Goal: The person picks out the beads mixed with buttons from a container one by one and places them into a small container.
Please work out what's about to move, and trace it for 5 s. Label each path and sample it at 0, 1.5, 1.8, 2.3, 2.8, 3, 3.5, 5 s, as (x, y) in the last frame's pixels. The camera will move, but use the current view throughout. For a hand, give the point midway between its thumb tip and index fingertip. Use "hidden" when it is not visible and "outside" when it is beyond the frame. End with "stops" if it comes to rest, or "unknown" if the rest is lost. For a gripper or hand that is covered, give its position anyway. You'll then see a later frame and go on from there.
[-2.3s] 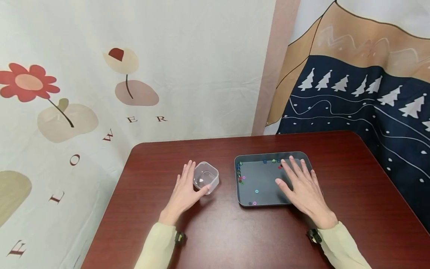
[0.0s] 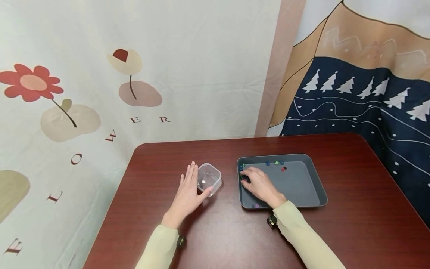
small black bead: hidden (242, 180) (242, 178) (233, 175) (217, 174) (213, 174) hidden hidden
right hand: (235, 178) (235, 181) (235, 179) (226, 177) (210, 176) (206, 176) (202, 176) (246, 169)

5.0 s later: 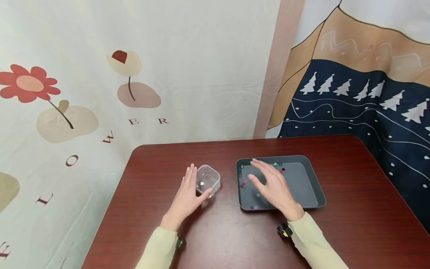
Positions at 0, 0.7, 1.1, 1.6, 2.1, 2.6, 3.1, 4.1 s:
right hand: (244, 170) (267, 165) (272, 165) (272, 167) (273, 166) (275, 169) (276, 172) (270, 169)

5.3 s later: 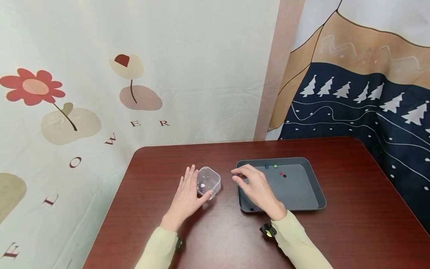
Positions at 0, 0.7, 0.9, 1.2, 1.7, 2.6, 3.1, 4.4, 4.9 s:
dark blue bead: (234, 174) (218, 176) (213, 177) (210, 179) (207, 180) (203, 182) stops
right hand: (226, 176) (210, 178) (205, 179) (203, 180) (201, 180) (223, 166) (240, 161) (271, 159) (270, 164)

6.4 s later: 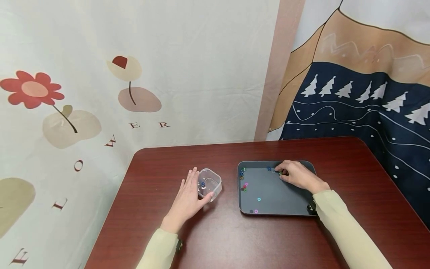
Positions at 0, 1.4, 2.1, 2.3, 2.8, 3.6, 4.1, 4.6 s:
light green bead: (280, 173) (279, 168) (271, 164) (268, 164) (249, 170) (220, 179) (212, 180) (212, 179)
right hand: (273, 175) (273, 170) (265, 166) (260, 166) (242, 172) (213, 181) (205, 182) (205, 181)

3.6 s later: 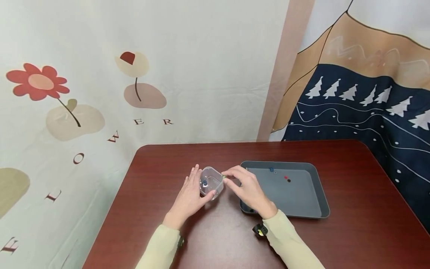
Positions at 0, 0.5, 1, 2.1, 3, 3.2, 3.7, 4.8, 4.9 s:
light green bead: (224, 177) (215, 177) (215, 177) hidden hidden hidden hidden hidden hidden
right hand: (216, 179) (208, 180) (208, 179) (232, 173) (260, 170) (261, 169) (263, 170) (263, 173) (265, 173)

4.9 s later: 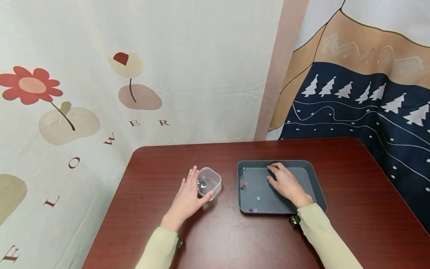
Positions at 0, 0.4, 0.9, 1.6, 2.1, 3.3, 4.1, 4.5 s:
blue bead: hidden (270, 172) (271, 175) (270, 175) (271, 175) (253, 177) (227, 178) (218, 178)
right hand: (262, 172) (264, 172) (263, 176) (263, 177) (264, 176) (246, 179) (219, 180) (210, 179)

